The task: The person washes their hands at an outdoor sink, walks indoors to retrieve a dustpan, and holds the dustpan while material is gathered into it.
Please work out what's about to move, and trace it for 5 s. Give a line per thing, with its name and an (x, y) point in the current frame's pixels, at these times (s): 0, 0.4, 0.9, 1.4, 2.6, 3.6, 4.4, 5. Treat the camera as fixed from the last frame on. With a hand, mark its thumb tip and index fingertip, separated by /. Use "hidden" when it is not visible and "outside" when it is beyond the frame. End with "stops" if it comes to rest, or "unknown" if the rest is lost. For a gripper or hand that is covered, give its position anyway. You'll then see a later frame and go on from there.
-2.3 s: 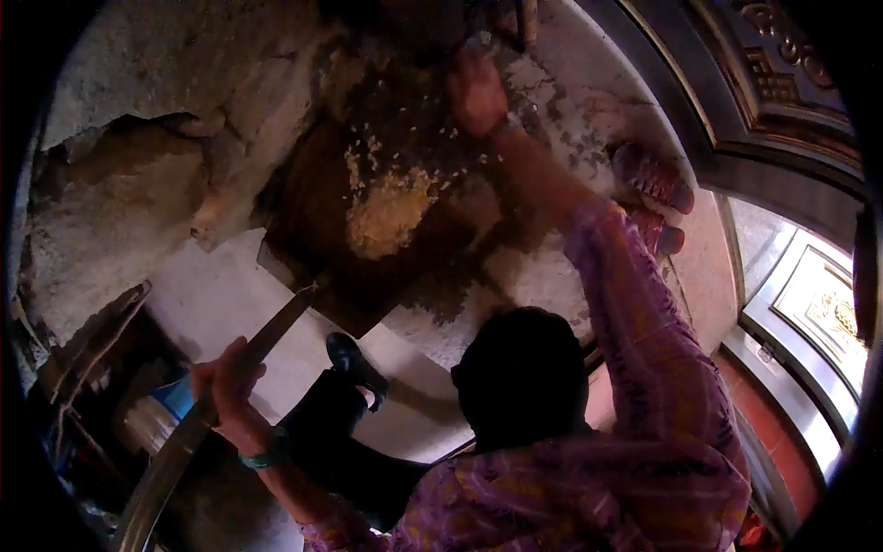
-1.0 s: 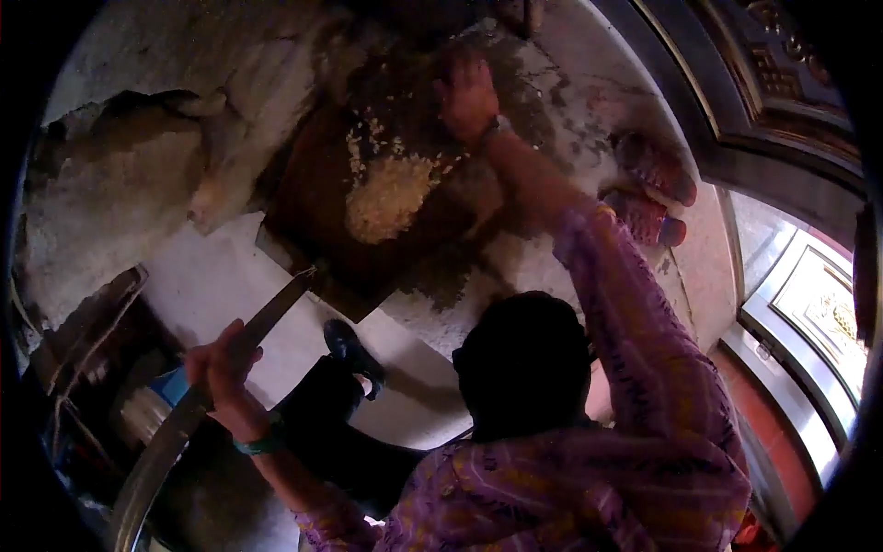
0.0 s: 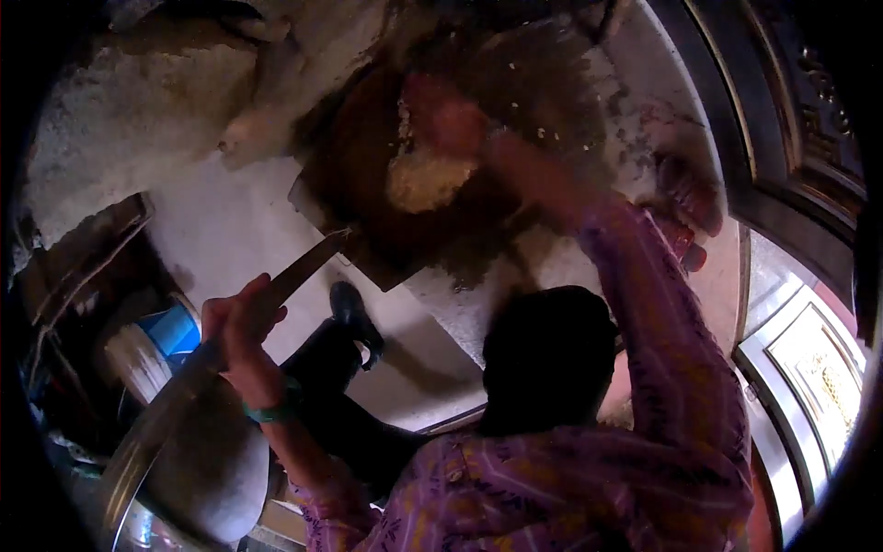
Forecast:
long-handled metal dustpan: (373, 210) (374, 209) (376, 208) (375, 207) (393, 198) (391, 199) (392, 198) (399, 197)
pile of yellowish food scraps: (426, 178) (424, 177) (432, 167) (429, 172) (436, 164) (433, 165) (445, 165) (443, 167)
right hand: (426, 129)/(409, 103) (440, 126)/(429, 101) (434, 111)/(413, 98) (423, 99)/(405, 75) (507, 59)/(515, 36) (479, 116)/(466, 92) (516, 160)/(541, 131) (503, 161)/(506, 130)

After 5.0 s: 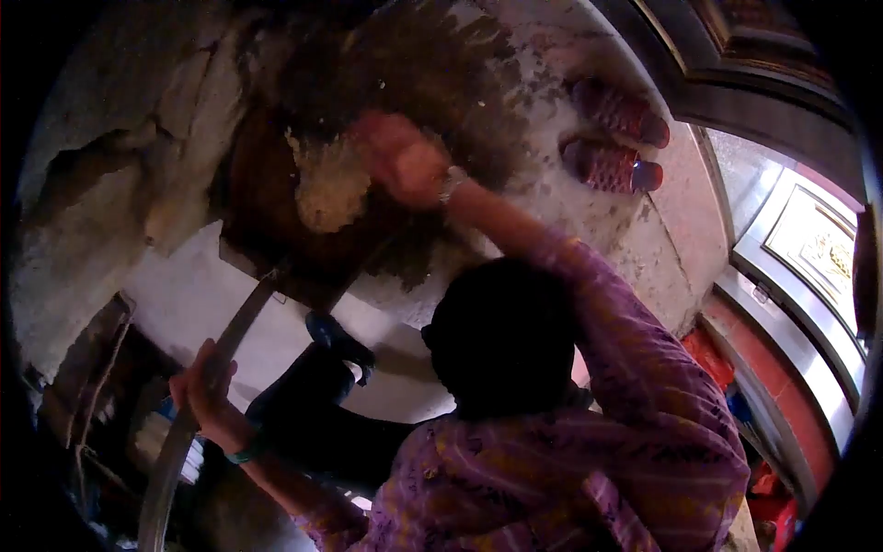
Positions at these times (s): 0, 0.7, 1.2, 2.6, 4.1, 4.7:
long-handled metal dustpan: (294, 230) (285, 241) (274, 252) (275, 270) (268, 290) (274, 286)
pile of yellowish food scraps: (331, 184) (331, 184) (324, 190) (335, 198) (330, 225) (327, 218)
left hand: (195, 364)/(199, 354) (194, 371)/(201, 367) (197, 366)/(201, 355) (214, 376)/(224, 366) stops
right hand: (387, 154)/(380, 123) (383, 122)/(385, 89) (364, 184)/(347, 154) (347, 151)/(330, 138) (342, 182)/(316, 169) (357, 178)/(356, 137)

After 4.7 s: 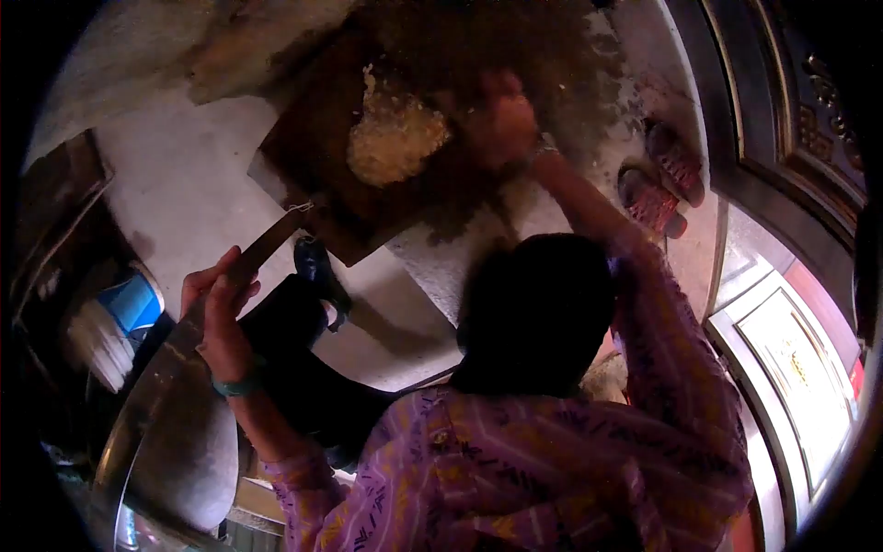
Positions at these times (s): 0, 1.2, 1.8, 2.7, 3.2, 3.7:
long-handled metal dustpan: (338, 178) (356, 166) (343, 173) (324, 204) (301, 228) (298, 224)
left hand: (216, 273)/(227, 262) (222, 269)/(228, 256) (218, 270)/(229, 257) (187, 326)/(197, 315) (189, 343)/(197, 334) (193, 333)/(203, 322)
right hand: (456, 111)/(471, 74) (621, 76)/(625, 72) (612, 77)/(617, 71) (461, 117)/(449, 103) (452, 130)/(450, 122) (449, 126)/(450, 121)

